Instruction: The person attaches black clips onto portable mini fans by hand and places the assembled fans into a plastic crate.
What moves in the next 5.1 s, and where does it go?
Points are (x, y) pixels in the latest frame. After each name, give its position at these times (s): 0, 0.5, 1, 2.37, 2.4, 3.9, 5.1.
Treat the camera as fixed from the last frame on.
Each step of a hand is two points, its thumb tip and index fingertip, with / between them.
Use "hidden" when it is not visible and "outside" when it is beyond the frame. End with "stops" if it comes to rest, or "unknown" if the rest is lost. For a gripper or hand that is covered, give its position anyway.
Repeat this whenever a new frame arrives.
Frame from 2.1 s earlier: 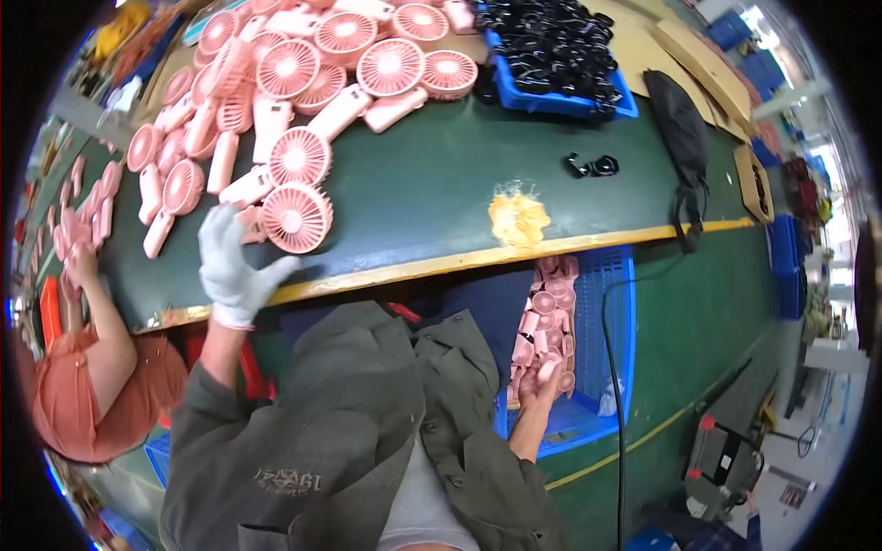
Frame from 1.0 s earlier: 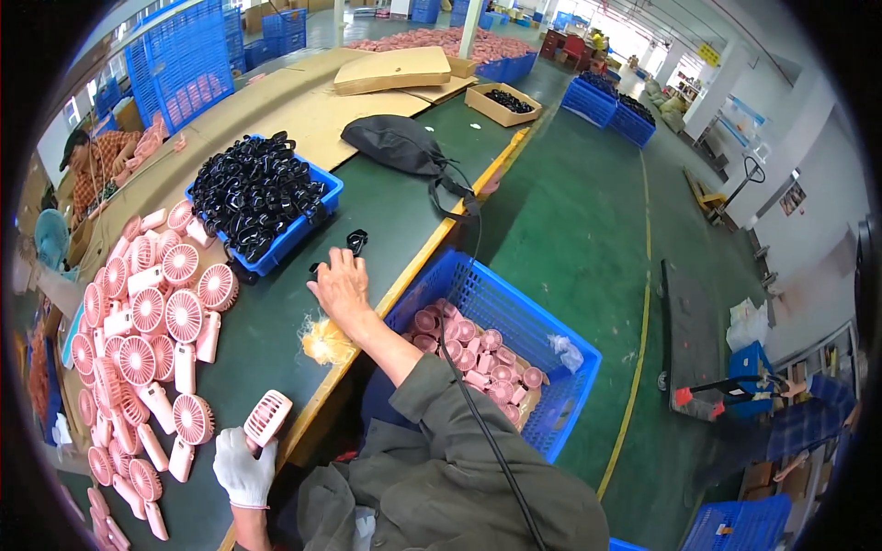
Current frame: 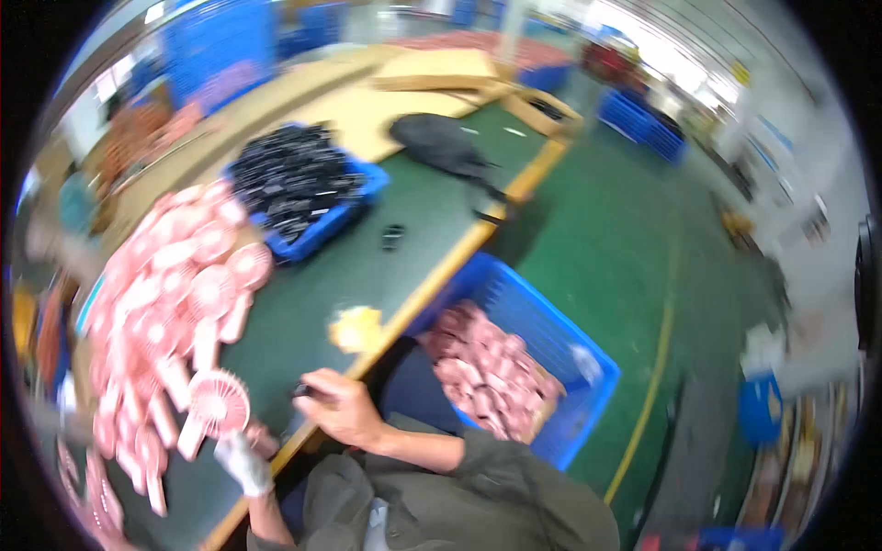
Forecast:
pink mini fan: (223, 410) (277, 410) (265, 385) (322, 376) (321, 376) hidden hidden
pink mini fan: hidden hidden hidden hidden hidden (246, 434) (218, 447)
black clip: (300, 391) (321, 444) (273, 422) (324, 389) (324, 387) hidden hidden
black clip: (391, 240) (391, 240) (391, 240) (391, 240) (391, 240) (391, 240) (332, 377)
left hand: (236, 424)/(241, 416) (312, 445)/(297, 425) (287, 411)/(285, 418) (297, 413)/(343, 415) (292, 410)/(339, 408) (261, 450)/(235, 447) (228, 457)/(234, 460)
right hand: (303, 399)/(302, 380) (324, 449)/(312, 438) (322, 396)/(318, 410) (329, 373)/(302, 397) (328, 370)/(301, 392) (400, 272)/(404, 256) (346, 403)/(342, 378)

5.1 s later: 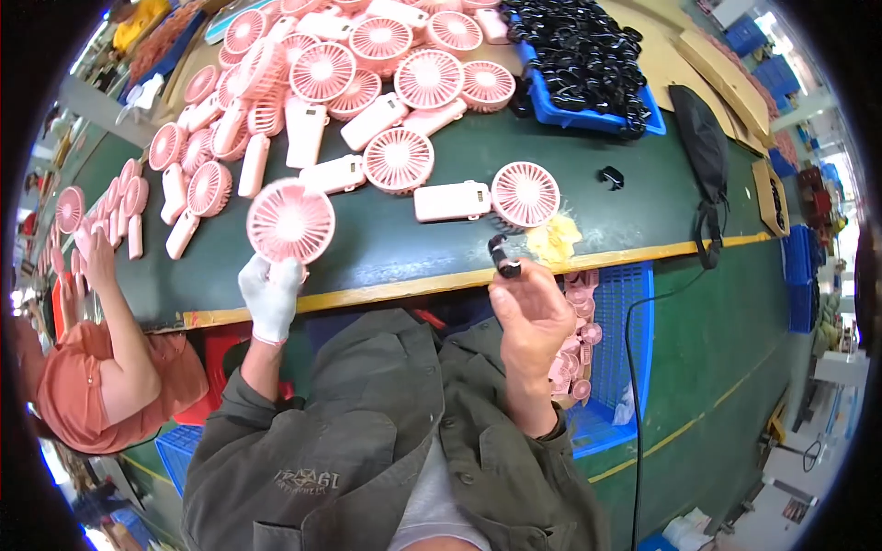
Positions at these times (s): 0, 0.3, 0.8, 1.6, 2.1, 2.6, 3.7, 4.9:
pink mini fan: (288, 231) (342, 226) (426, 246) (460, 276) (469, 304) (458, 317) (541, 359) hidden
pink mini fan: (500, 197) (500, 197) (500, 197) (500, 197) (500, 197) (500, 197) (500, 197) (452, 255)
black clip: (503, 256) (431, 314) (394, 299) (446, 293) (450, 327) (455, 297) (520, 362) hidden
black clip: (611, 176) (611, 176) (611, 176) (611, 176) (611, 176) (611, 176) (611, 176) (583, 195)
left hand: (295, 251)/(296, 255) (378, 281)/(384, 262) (437, 300)/(428, 298) (423, 264)/(458, 317) (457, 361)/(454, 360) (480, 317)/(487, 319) (523, 390)/(514, 398) (455, 275)/(426, 250)
right hand: (493, 292)/(511, 265) (443, 326)/(461, 305) (442, 296)/(430, 304) (471, 276)/(433, 284) (478, 346)/(545, 287) (514, 319)/(512, 291) (532, 365)/(531, 352) (606, 187)/(608, 179)

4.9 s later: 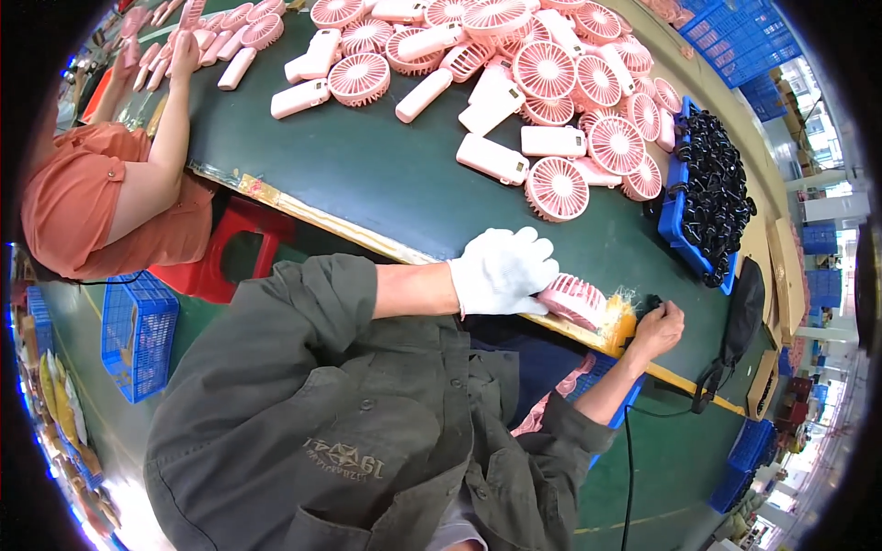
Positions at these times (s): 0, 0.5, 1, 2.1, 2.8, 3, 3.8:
pink mini fan: (561, 296) (563, 271) (561, 240) (581, 258) (574, 301) (585, 317) (581, 403)
black clip: (649, 304) (605, 338) (567, 307) (554, 284) (566, 316) (572, 327) hidden
left hand: (540, 310)/(533, 276) (551, 302)/(522, 280) (549, 306)/(555, 297) (571, 306)/(553, 294) (550, 282)/(552, 338) (554, 287)/(538, 352) (507, 286)/(517, 254)
right hand: (665, 307)/(669, 302) (626, 326)/(632, 314) (606, 295)/(620, 280) (597, 307)/(609, 297) (589, 325)/(533, 297) (585, 326)/(548, 299) (549, 393)/(565, 378)

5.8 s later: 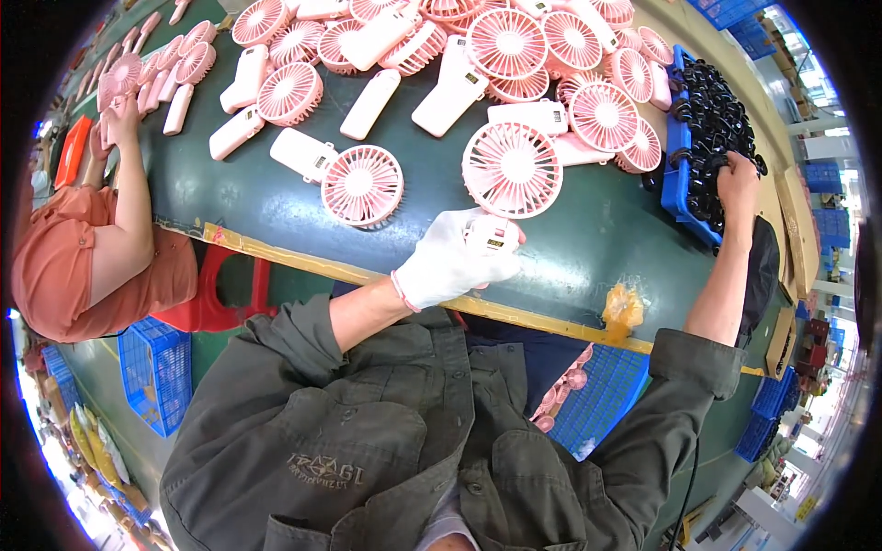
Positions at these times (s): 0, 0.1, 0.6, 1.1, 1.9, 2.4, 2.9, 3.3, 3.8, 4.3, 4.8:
pink mini fan: (507, 189) (505, 188) (514, 200) (527, 240) (536, 263) (569, 337) (566, 334) (566, 342) (577, 348) (559, 340) (569, 383)
black clip: hidden hidden (745, 186) (554, 273) (495, 295) (529, 346) (538, 348) (531, 353) (541, 355) (520, 346) (548, 387)
left hand: (516, 264)/(512, 246) (517, 263)/(513, 247) (516, 276)/(510, 264) (517, 247)/(529, 288) (527, 309)/(515, 322) (525, 389)/(536, 360) (532, 389)/(536, 372) (535, 390)/(529, 379) (531, 399)/(532, 380) (513, 398)/(520, 367) (502, 424)/(516, 382)
right hand: (727, 163)/(725, 148) (741, 160)/(741, 151) (734, 183)/(729, 174) (561, 275)/(572, 264) (554, 321)/(525, 304) (528, 363)/(551, 310) (537, 367)/(534, 312) (550, 363)/(535, 312) (555, 363)/(543, 320) (531, 353)/(515, 335) (537, 386)/(535, 360)

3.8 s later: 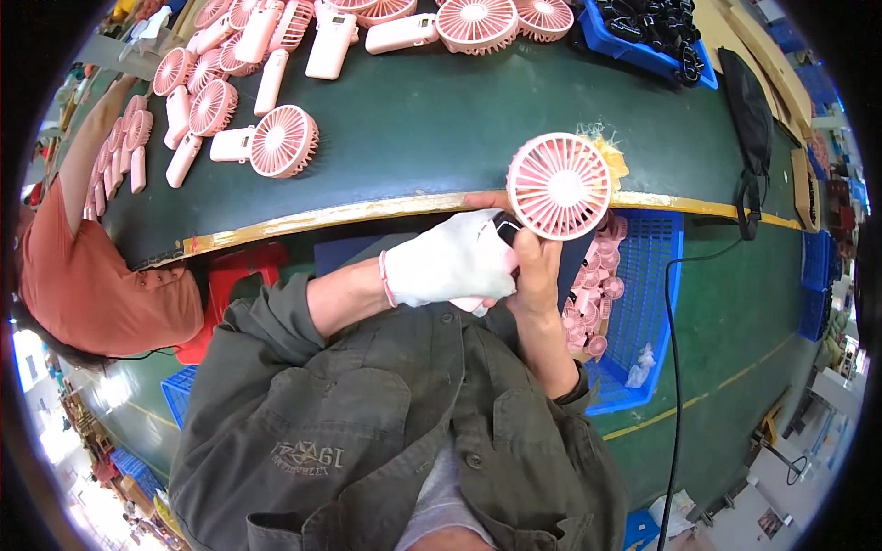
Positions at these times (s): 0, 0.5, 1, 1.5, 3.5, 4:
pink mini fan: (544, 205) (532, 213) (567, 260) hidden hidden hidden
pink mini fan: (270, 142) (270, 142) (270, 142) (279, 144) (390, 126) (380, 118)
black clip: (507, 227) (492, 234) (546, 273) hidden hidden hidden
left hand: (516, 282)/(514, 263) (504, 294)/(505, 260) (504, 330)/(510, 281) (265, 163)/(246, 125) (347, 125)/(395, 148) (388, 144)/(396, 174)
right hand: (521, 227)/(496, 191) (503, 235)/(484, 226) (530, 274)/(522, 249) (588, 273)/(580, 271) (378, 175)/(370, 168) (436, 187)/(439, 183)

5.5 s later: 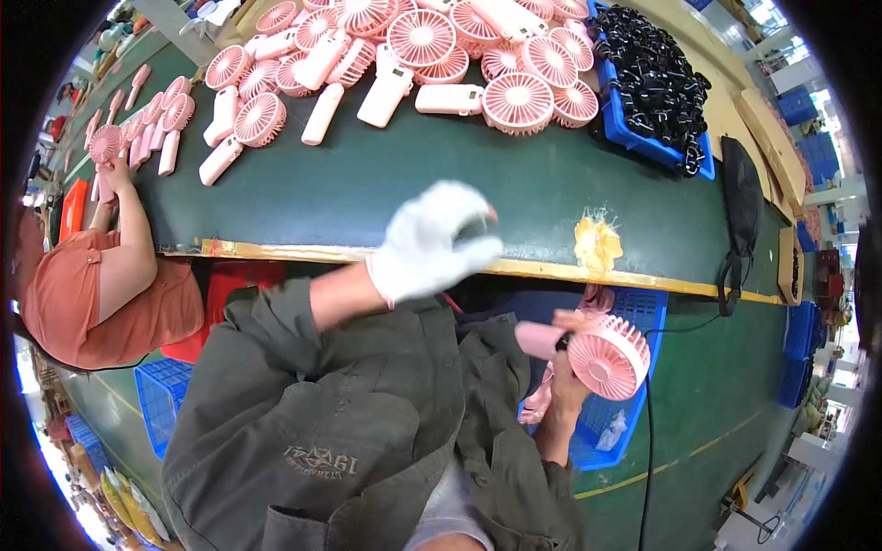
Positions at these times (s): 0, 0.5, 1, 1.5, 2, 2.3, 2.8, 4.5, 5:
pink mini fan: (590, 351) (545, 403) hidden hidden hidden hidden hidden hidden hidden
pink mini fan: (496, 102) (507, 114) (501, 219) (500, 218) (467, 163) (461, 170) (453, 165) (508, 229) (532, 257)
black clip: hidden hidden hidden (570, 170) (568, 177) (560, 191) (487, 231) (504, 256) (496, 272)
left hand: (486, 246)/(487, 217) (468, 149)/(454, 122) (483, 246)/(460, 217) (491, 240)/(458, 224) (474, 225)/(483, 200) (476, 241)/(481, 212) (481, 219)/(476, 199) (501, 244)/(500, 267) (492, 232)/(507, 288)
right hand: (550, 348)/(563, 323) (555, 380)/(554, 379) (581, 165)/(591, 158) (564, 175)/(574, 171) (569, 179)/(575, 181) (573, 193)/(571, 193) (483, 237)/(491, 212) (542, 243)/(472, 234) (504, 263)/(511, 236)

